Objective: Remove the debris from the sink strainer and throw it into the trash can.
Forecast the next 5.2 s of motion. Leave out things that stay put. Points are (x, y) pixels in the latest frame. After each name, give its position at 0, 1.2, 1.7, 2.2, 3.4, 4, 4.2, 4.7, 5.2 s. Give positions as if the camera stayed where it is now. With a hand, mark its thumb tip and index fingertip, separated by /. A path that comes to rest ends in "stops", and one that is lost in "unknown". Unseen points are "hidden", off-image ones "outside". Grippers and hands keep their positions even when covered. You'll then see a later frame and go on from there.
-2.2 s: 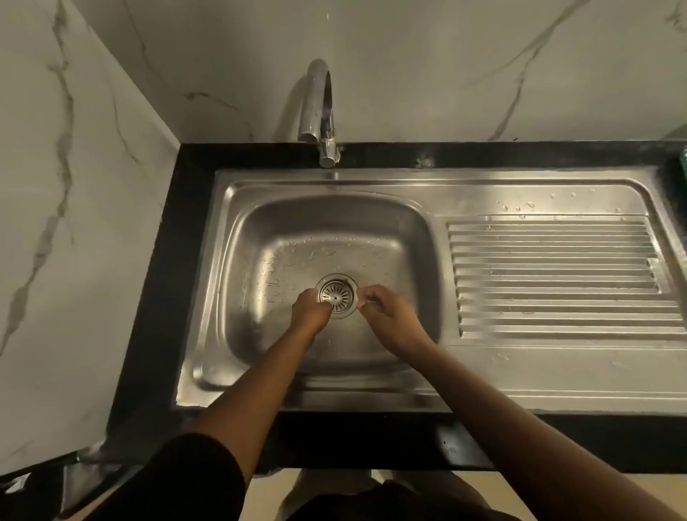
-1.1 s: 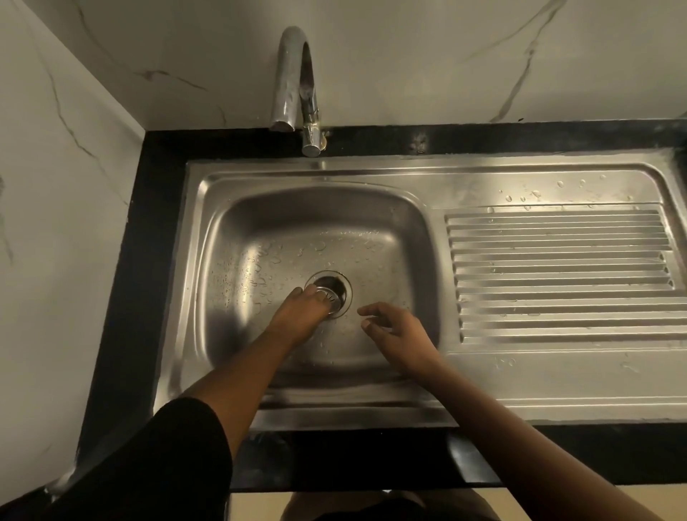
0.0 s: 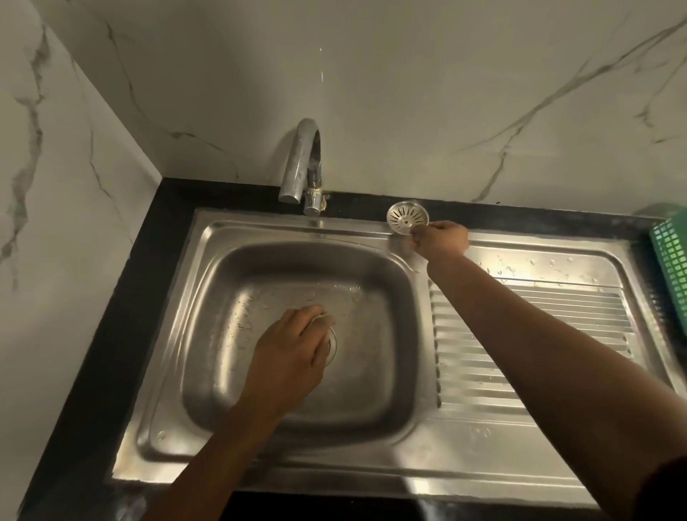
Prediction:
green and yellow food scraps: hidden hidden hidden (323, 345) outside outside outside outside hidden
left hand: (322, 335)/(328, 322) (299, 360)/(306, 341) (297, 365)/(303, 357) (317, 353)/(316, 346) outside outside outside outside outside
right hand: (411, 230)/(424, 228) (329, 365)/(314, 346) (332, 354)/(322, 351) (338, 351)/(328, 347) outside outside outside outside outside

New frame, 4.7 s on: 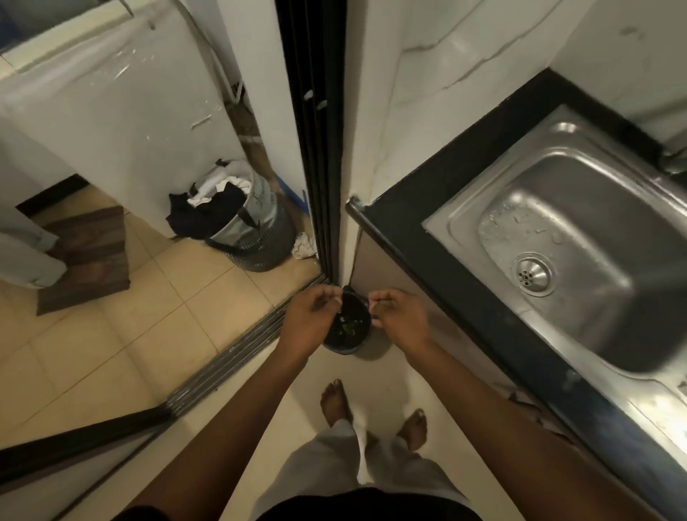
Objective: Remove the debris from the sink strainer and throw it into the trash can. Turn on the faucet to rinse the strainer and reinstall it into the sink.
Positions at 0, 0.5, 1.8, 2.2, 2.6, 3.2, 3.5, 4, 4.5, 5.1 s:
round metal sink strainer: outside outside outside outside outside outside outside (661, 199) (643, 179) outside
chrome faucet handle: (682, 162) (682, 162) (682, 162) outside outside outside stops
left hand: (337, 299)/(345, 292) (484, 279)/(493, 271) (683, 199)/(684, 197) outside outside (638, 170)/(650, 164) (629, 175)/(633, 174) (650, 195)/(650, 199) (637, 171)/(632, 176) (682, 175)/(679, 194)
right hand: (374, 306)/(371, 299) (521, 299)/(514, 292) outside outside outside outside outside outside (669, 185)/(667, 189) outside

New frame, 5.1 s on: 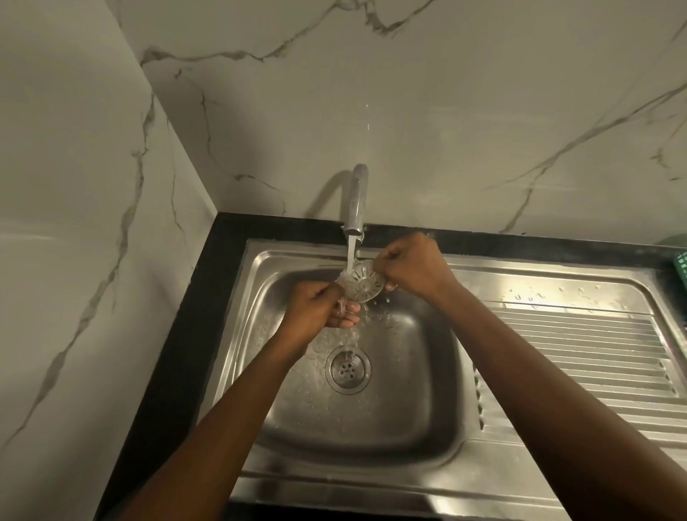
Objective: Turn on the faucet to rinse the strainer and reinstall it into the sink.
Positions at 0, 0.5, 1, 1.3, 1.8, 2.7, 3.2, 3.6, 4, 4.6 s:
round metal sink strainer: (361, 281) (348, 282) (349, 280) (336, 282) (370, 290) (371, 326) (359, 334) (351, 349) (345, 367) (350, 369)
left hand: (342, 284)/(353, 297) (332, 290)/(333, 279) (338, 288)/(338, 275) (323, 290)/(323, 274) (344, 284)/(352, 282) (330, 219)/(354, 230) (339, 335)/(342, 335) (328, 345)/(330, 344) (326, 369)/(329, 363) (329, 367)/(332, 362)
right hand: (380, 266)/(379, 273) (361, 272)/(355, 265) (372, 277)/(360, 260) (352, 272)/(349, 267) (382, 283)/(377, 277) (382, 344)/(381, 335) (371, 354)/(362, 343) (368, 350)/(365, 345) (366, 363)/(359, 360) (370, 367)/(363, 362)

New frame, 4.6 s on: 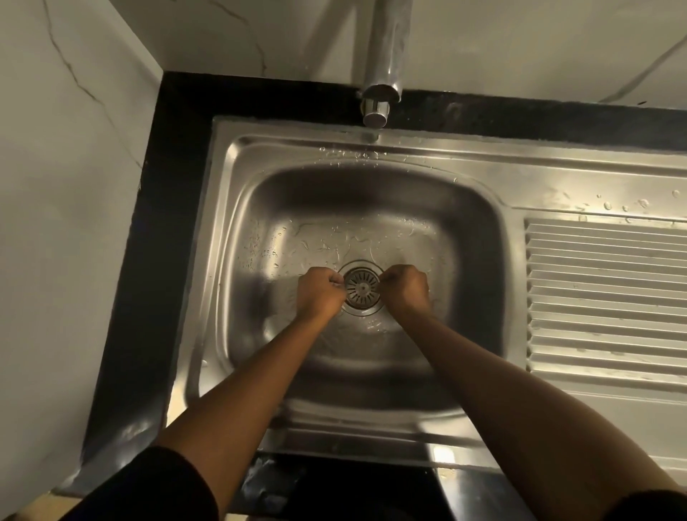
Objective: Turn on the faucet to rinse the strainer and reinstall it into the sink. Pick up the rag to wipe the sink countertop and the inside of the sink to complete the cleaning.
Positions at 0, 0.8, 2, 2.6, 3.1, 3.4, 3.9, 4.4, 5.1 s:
left hand: (339, 289)/(342, 281) (345, 278)/(348, 274) outside outside outside outside outside outside outside
right hand: (387, 287)/(379, 281) (401, 289)/(395, 282) outside outside outside outside outside outside outside

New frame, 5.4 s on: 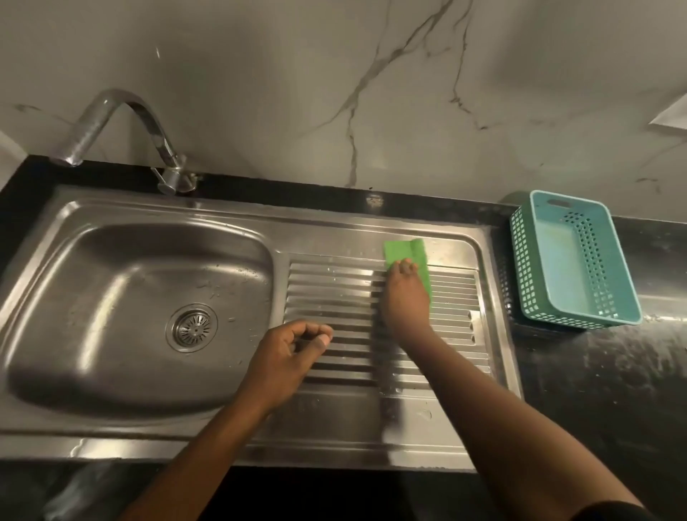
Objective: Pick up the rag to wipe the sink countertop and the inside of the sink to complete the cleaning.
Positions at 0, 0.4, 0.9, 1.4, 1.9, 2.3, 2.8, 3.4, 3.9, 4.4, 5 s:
green rag: (409, 266) (340, 260) (412, 266) (380, 267) (322, 283) (424, 294) (299, 302) (439, 321) (340, 317) (381, 335) (460, 340)
left hand: (324, 337)/(332, 332) (293, 334)/(304, 322) (284, 337)/(296, 327) (287, 335)/(299, 323) (274, 337)/(288, 322) (278, 337)/(296, 324) (260, 356)/(280, 340) (265, 362)/(285, 350) (271, 364)/(293, 348) (295, 406)/(319, 392) (293, 425)/(318, 414)
right hand: (397, 284)/(402, 263) (350, 287)/(337, 259) (399, 290)/(404, 265) (394, 304)/(380, 274) (310, 309)/(314, 274) (428, 342)/(420, 302) (278, 334)/(281, 296) (424, 361)/(423, 320) (342, 355)/(330, 324) (372, 378)/(362, 339) (465, 376)/(454, 348)

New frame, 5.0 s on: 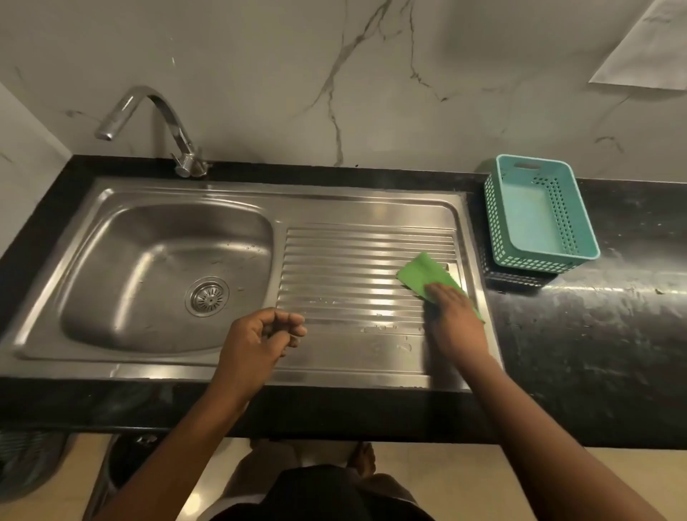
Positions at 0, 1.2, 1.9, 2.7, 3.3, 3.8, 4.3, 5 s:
green rag: (434, 281) (424, 304) (372, 302) (301, 330) (456, 325) (331, 346) (440, 330) (355, 314)
left hand: (283, 333)/(302, 320) (259, 332)/(276, 321) (255, 320)/(273, 307) (269, 320)/(289, 310) (273, 324)/(293, 313) (295, 323)/(314, 314) (310, 321)/(331, 313) (263, 313)/(283, 303)
right hand: (440, 313)/(430, 291) (400, 335)/(412, 300) (373, 339)/(367, 312) (274, 357)/(267, 327) (436, 362)/(444, 327) (323, 377)/(306, 343) (464, 350)/(470, 305) (341, 338)/(345, 304)

